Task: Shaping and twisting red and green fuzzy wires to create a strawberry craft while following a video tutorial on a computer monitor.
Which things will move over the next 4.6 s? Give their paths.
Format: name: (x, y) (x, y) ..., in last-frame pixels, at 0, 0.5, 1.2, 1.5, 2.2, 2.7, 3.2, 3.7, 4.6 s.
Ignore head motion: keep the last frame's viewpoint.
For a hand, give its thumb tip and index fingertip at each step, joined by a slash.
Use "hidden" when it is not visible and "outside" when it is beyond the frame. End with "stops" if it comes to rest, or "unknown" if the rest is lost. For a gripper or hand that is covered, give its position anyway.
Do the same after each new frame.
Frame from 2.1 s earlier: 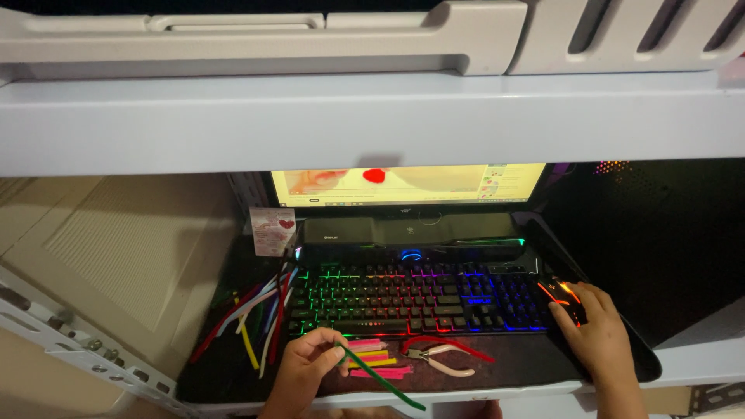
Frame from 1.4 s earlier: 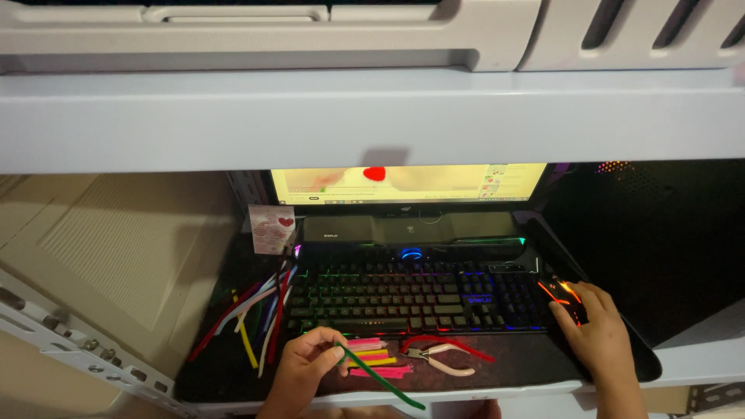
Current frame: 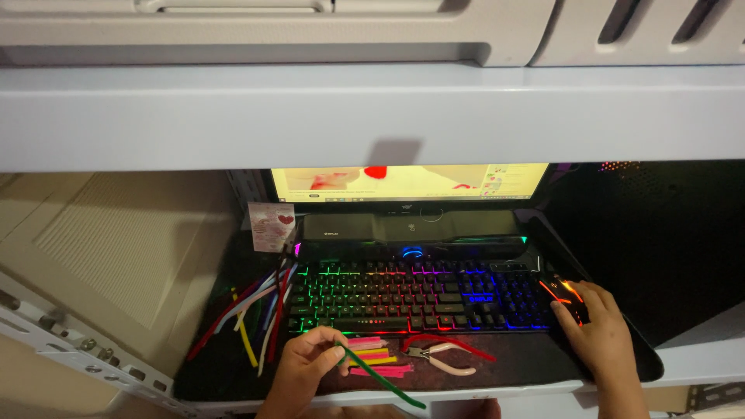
green fuzzy wire: (375, 375) (375, 374) (375, 375) (375, 374) (374, 375) (374, 374) (375, 375) (399, 368) (429, 377)
left hand: (339, 355)/(347, 348) (341, 355)/(346, 348) (339, 355)/(347, 348) (339, 354)/(347, 348) (338, 355)/(346, 348) (338, 355)/(346, 348) (338, 356)/(347, 348) (367, 348)/(375, 340) (409, 386)/(415, 354)
right hand: (557, 308)/(571, 289) (558, 307)/(572, 288) (558, 308)/(571, 289) (558, 307)/(572, 288) (557, 307)/(571, 289) (557, 308)/(573, 290) (559, 308)/(572, 289) (521, 334)/(518, 316) (447, 388)/(436, 390)

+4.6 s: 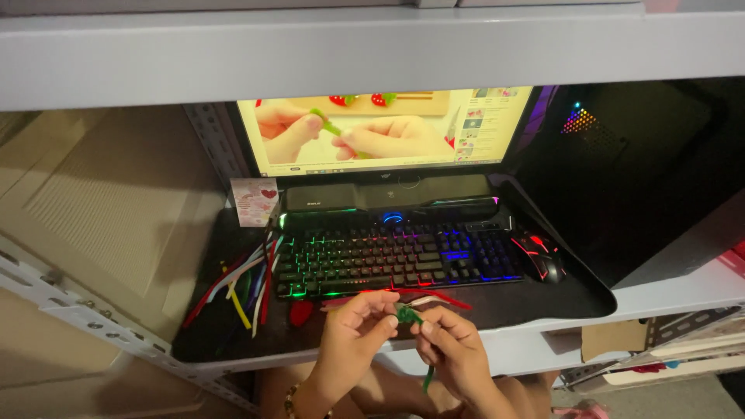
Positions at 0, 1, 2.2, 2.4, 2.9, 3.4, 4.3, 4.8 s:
green fuzzy wire: (411, 318) (409, 335) (419, 346) (419, 345) (405, 341) (411, 344) (400, 363) (410, 328)
left hand: (393, 325)/(397, 298) (399, 341)/(407, 319) (400, 339)/(411, 317) (400, 339)/(408, 323) (396, 335)/(405, 328) (405, 340)/(413, 336) (410, 342)/(418, 340) (409, 342)/(416, 343)
right hand: (428, 327)/(418, 329) (420, 337)/(414, 332) (420, 335)/(412, 330) (422, 337)/(418, 330) (409, 350)/(408, 342) (413, 352)/(412, 348) (435, 345)/(419, 328) (430, 348)/(418, 331)

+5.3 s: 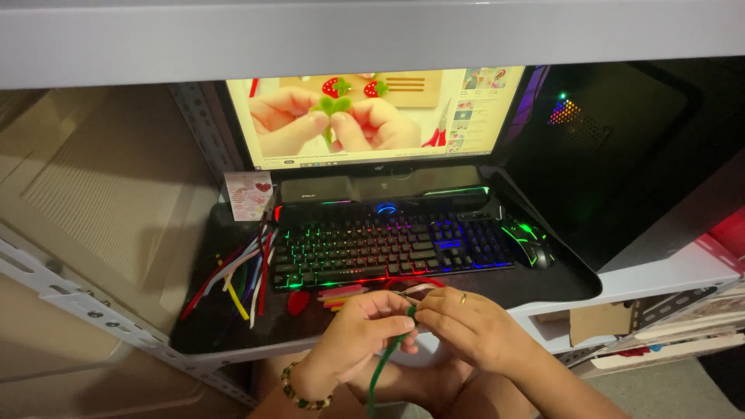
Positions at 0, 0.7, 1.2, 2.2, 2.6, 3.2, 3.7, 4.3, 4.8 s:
green fuzzy wire: (391, 348) (400, 359) (411, 345) (421, 339) (415, 344) (416, 352) (421, 360) (431, 341) (446, 345)
left hand: (406, 326)/(414, 315) (413, 327)/(415, 315) (412, 316)/(420, 310) (417, 309)/(423, 300) (418, 314)/(425, 310) (424, 324)/(429, 317) (433, 330)/(436, 318) (418, 306)/(426, 298) (417, 314)/(427, 311)
right hand: (427, 332)/(417, 313) (435, 327)/(426, 320) (436, 318)/(436, 318) (437, 310)/(431, 299) (442, 319)/(431, 303) (454, 314)/(450, 325) (447, 317)/(451, 323) (431, 315)/(433, 323) (435, 320)/(431, 323)

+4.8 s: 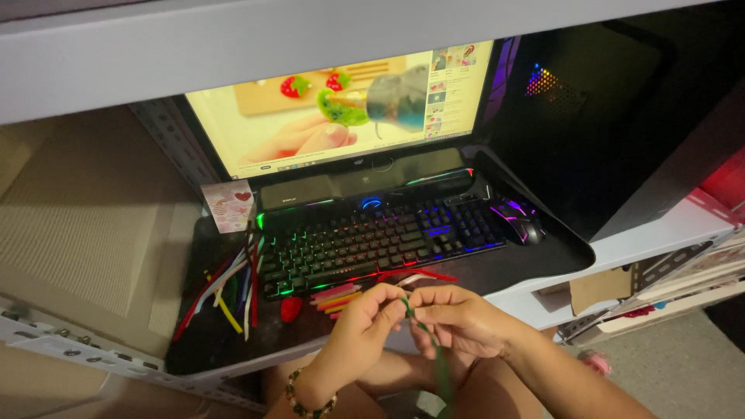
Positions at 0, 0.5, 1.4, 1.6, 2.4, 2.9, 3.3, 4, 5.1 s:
green fuzzy wire: (432, 338) (470, 334) (421, 335) (418, 336) (414, 311) (417, 306) (394, 346) (425, 311) (423, 320)
left hand: (401, 309)/(411, 305) (409, 327)/(410, 320) (411, 313)/(414, 307) (411, 312)/(416, 302) (411, 318)/(422, 314) (413, 320)/(418, 309) (416, 323)/(418, 319) (423, 327)/(425, 314) (421, 332)/(429, 317)
right hand: (419, 314)/(416, 317) (432, 315)/(431, 320) (419, 319)/(419, 312) (422, 314)/(421, 304) (418, 322)/(416, 308) (433, 320)/(429, 304) (434, 323)/(429, 309) (436, 326)/(434, 319) (435, 335)/(435, 317)

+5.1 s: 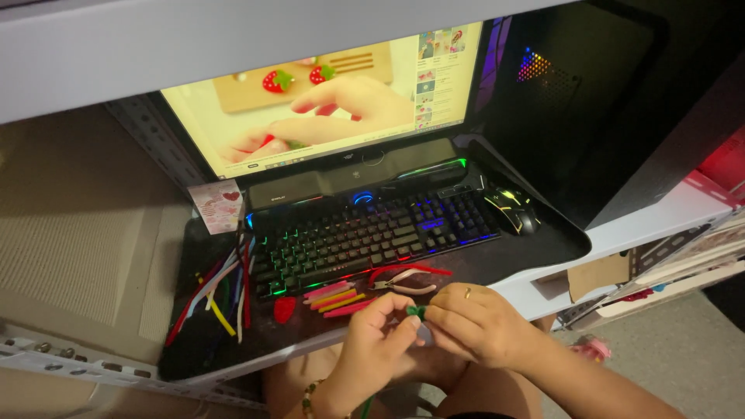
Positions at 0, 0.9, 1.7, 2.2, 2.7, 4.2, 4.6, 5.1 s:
green fuzzy wire: (414, 314) (410, 344) (406, 342) (424, 341) (407, 299) (397, 304) (404, 259) (363, 248)
small pink-handled cutting pliers: (400, 284) (400, 284) (400, 284) (400, 284) (400, 284) (400, 284) (400, 284) (353, 290)
left hand: (414, 326)/(421, 311) (418, 323)/(420, 309) (411, 314)/(416, 302) (398, 303)/(406, 294) (394, 308)/(401, 297) (394, 313)/(397, 306) (360, 303)/(360, 290) (325, 298)/(326, 282)
right hand: (427, 329)/(425, 311) (435, 318)/(436, 319) (420, 305)/(416, 303) (414, 309)/(413, 317) (420, 306)/(417, 311) (403, 309)/(403, 304) (465, 226)/(461, 221) (398, 299)/(388, 284)

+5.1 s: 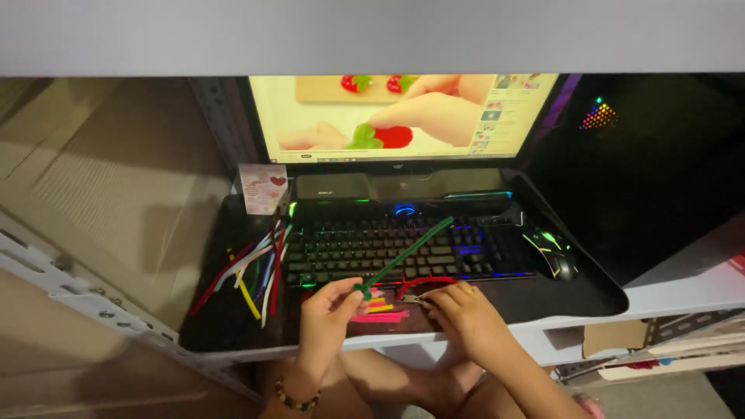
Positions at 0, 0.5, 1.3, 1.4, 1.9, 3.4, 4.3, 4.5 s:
green fuzzy wire: (403, 256) (406, 254) (415, 245) (413, 245) (411, 244) (432, 280) (450, 273) (451, 274)
small pink-handled cutting pliers: (419, 299) (421, 298) (417, 298) (415, 296) (437, 282) (428, 319) stops
left hand: (357, 297)/(359, 281) (368, 302)/(368, 277) (383, 298)/(384, 282) (383, 299)/(383, 283) (381, 300)/(382, 284) (401, 320)/(404, 296) (403, 323)/(405, 304) (403, 325)/(406, 305)
right hand: (431, 314)/(424, 297) (435, 308)/(444, 304) (414, 308)/(421, 309) (412, 305)/(414, 307) (432, 294)/(435, 304) (426, 330)/(430, 337) (432, 330)/(411, 318) (435, 329)/(414, 318)

